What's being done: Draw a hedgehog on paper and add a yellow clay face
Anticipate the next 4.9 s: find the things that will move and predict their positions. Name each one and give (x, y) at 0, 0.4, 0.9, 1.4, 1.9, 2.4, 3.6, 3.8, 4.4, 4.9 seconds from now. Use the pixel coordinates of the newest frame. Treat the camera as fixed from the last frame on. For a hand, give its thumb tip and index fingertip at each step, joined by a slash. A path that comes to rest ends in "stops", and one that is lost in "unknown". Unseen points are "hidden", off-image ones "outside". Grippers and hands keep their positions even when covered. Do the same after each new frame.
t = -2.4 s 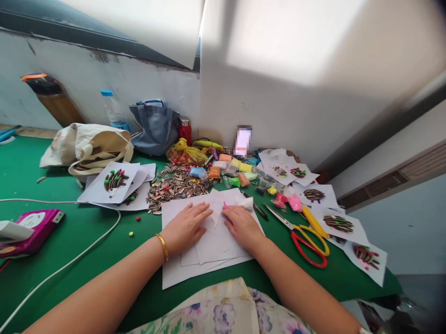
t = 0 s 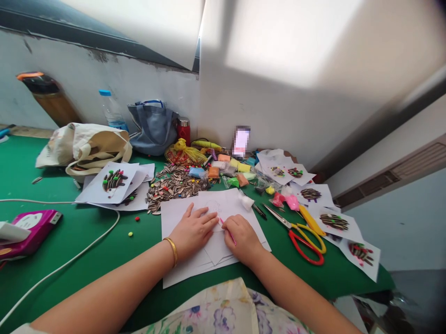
small white paper with hedgehog sketch: (220, 232) (219, 231) (219, 232) (219, 232) (220, 231) (220, 231) (219, 218) stops
right hand: (228, 230)/(223, 232) (228, 233)/(224, 234) (228, 230)/(224, 231) (227, 232)/(225, 233) (230, 228)/(226, 226) (228, 226)/(223, 220) (226, 226)/(221, 221) (226, 226)/(221, 222) (227, 228)/(223, 225) (225, 231)/(221, 230)

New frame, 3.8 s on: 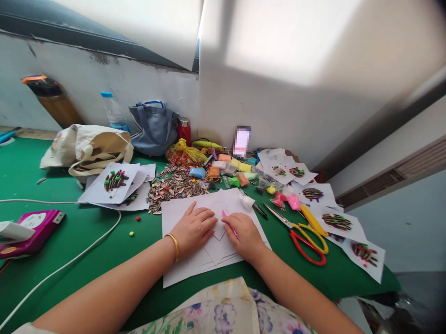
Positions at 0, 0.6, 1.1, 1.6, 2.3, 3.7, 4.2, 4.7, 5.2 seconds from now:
pink pen: (230, 225) (230, 228) (228, 230) (226, 234) (227, 237) (229, 230) (229, 230) (233, 221) (230, 221)
right hand: (227, 226)/(221, 222) (228, 228)/(223, 225) (226, 231)/(221, 230) (222, 236)/(220, 233) (223, 235)/(220, 235) (227, 230)/(224, 228) (227, 229)/(224, 228) (231, 222)/(227, 217) (228, 223)/(222, 217)

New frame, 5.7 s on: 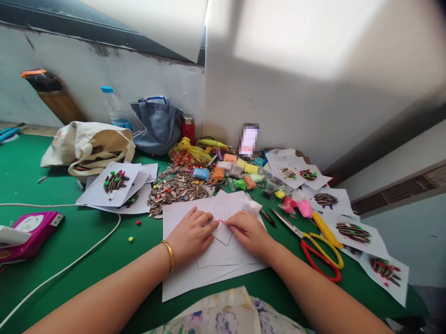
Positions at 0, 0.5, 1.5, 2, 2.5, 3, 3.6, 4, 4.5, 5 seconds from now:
pink pen: (229, 224) (229, 222) (227, 221) (231, 222) (232, 226) (235, 228) (236, 229) (234, 227) (229, 223) (228, 223)
left hand: (213, 236)/(221, 224) (214, 237)/(221, 224) (214, 239)/(221, 223) (214, 239)/(221, 223) (215, 241)/(221, 224) (218, 242)/(223, 223) (220, 243)/(224, 225) (217, 241)/(221, 224) stops

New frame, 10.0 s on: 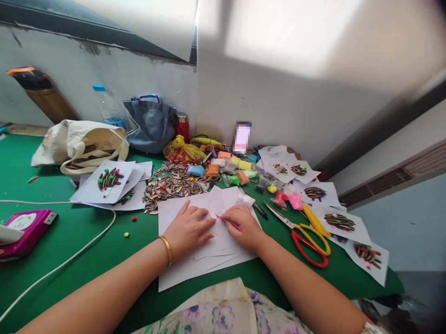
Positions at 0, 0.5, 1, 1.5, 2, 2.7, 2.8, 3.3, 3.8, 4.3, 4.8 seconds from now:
pink pen: (229, 221) (229, 221) (228, 221) (232, 216) (230, 216) (223, 223) (223, 223) (250, 213) (235, 201) (227, 195) (231, 197)
small white paper with hedgehog sketch: (215, 216) (213, 217) (213, 217) (214, 215) (216, 221) (217, 216) (217, 215) (220, 208) (223, 224) (210, 228) (220, 232)
left hand: (212, 235)/(217, 222) (211, 237)/(216, 223) (210, 237)/(215, 226) (210, 237)/(216, 226) (207, 242)/(214, 217) (206, 232)/(207, 228) (206, 237)/(207, 228) (200, 220)/(206, 220) (217, 247)/(221, 241) (200, 215)/(205, 204) (206, 229)/(206, 232)
right hand: (228, 222)/(220, 220) (228, 222)/(220, 220) (227, 221)/(220, 220) (229, 217)/(221, 208) (228, 216)/(221, 210) (222, 238)/(227, 237) (224, 235)/(227, 236) (243, 214)/(238, 210) (231, 213)/(226, 196) (225, 208)/(220, 196) (230, 213)/(224, 199)

